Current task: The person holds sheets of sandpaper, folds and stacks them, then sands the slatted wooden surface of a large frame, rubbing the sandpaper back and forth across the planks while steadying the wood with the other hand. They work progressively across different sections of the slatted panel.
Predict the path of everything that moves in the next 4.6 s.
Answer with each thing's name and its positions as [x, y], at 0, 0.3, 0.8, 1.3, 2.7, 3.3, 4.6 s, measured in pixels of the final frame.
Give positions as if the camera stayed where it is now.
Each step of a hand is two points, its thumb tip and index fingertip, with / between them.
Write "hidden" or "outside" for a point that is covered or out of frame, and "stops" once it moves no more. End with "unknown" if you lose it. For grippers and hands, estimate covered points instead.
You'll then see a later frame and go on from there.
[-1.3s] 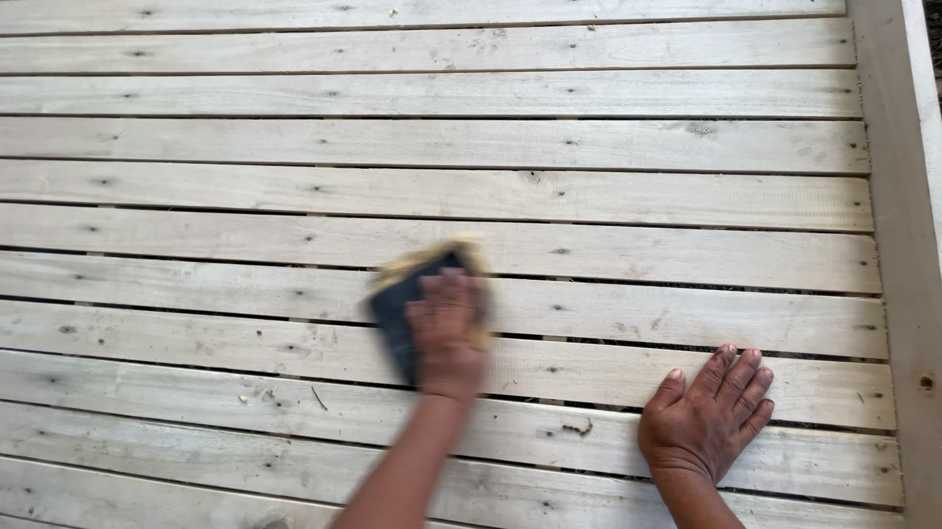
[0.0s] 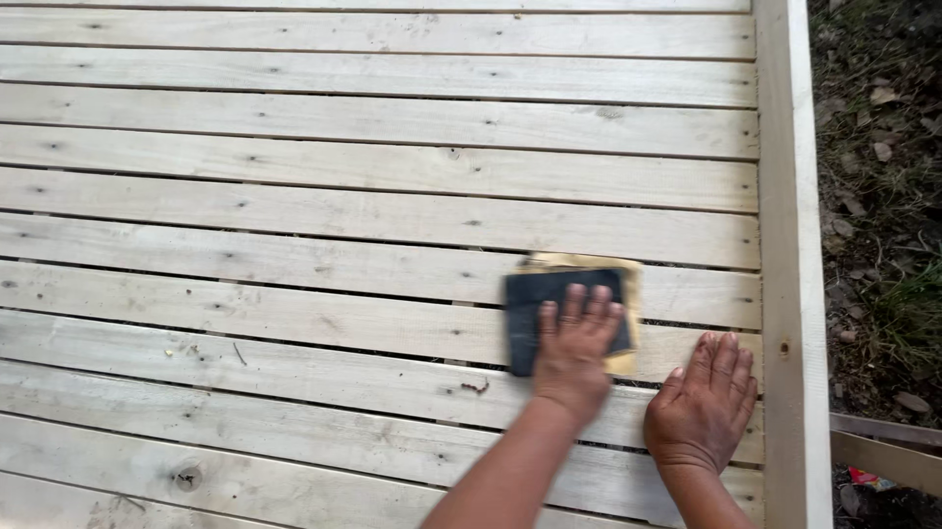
stack of black and tan sandpaper: [573, 313] [421, 298] [526, 292] [656, 298] [437, 286] [424, 301] [286, 276]
left hand: [583, 352]/[604, 299] [468, 321]/[479, 275] [539, 320]/[567, 276] [649, 342]/[686, 305] [473, 304]/[487, 261] [476, 325]/[483, 277] [337, 270]/[331, 231]
right hand: [678, 369]/[711, 332] [675, 371]/[710, 333] [670, 372]/[708, 335] [654, 375]/[703, 335] [671, 370]/[714, 333] [674, 371]/[715, 334] [564, 319]/[603, 287]

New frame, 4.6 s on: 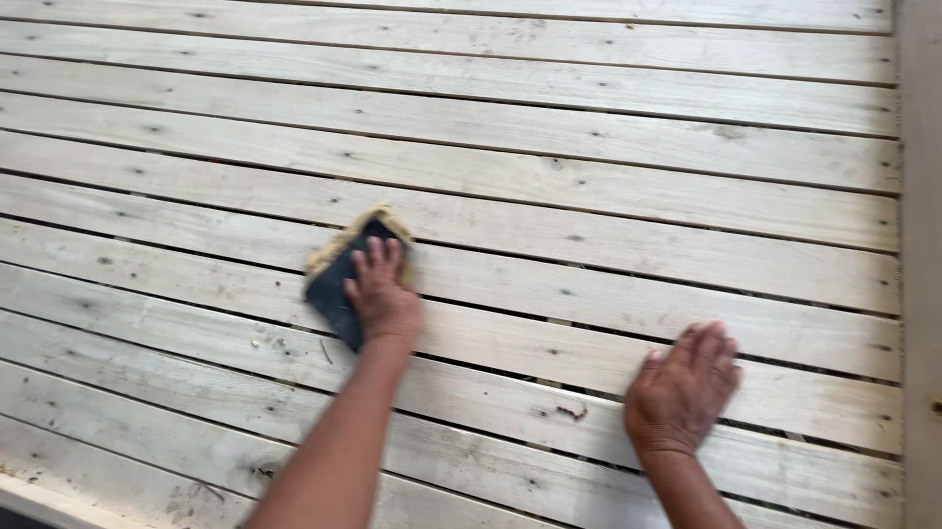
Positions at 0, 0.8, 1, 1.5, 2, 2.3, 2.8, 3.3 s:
stack of black and tan sandpaper: [361, 275] [508, 291] [341, 262] [403, 297] [441, 300] [354, 297] [278, 285] [367, 224]
left hand: [410, 273]/[408, 233] [515, 329]/[535, 286] [370, 272]/[386, 231] [413, 321]/[439, 277] [452, 327]/[468, 282] [400, 303]/[399, 258] [333, 283]/[321, 246] [399, 232]/[413, 194]
right hand: [650, 346]/[695, 316] [547, 325]/[593, 290] [549, 327]/[597, 293] [555, 328]/[603, 295] [555, 327]/[603, 292] [554, 325]/[601, 291] [549, 326]/[596, 292] [547, 331]/[594, 297]

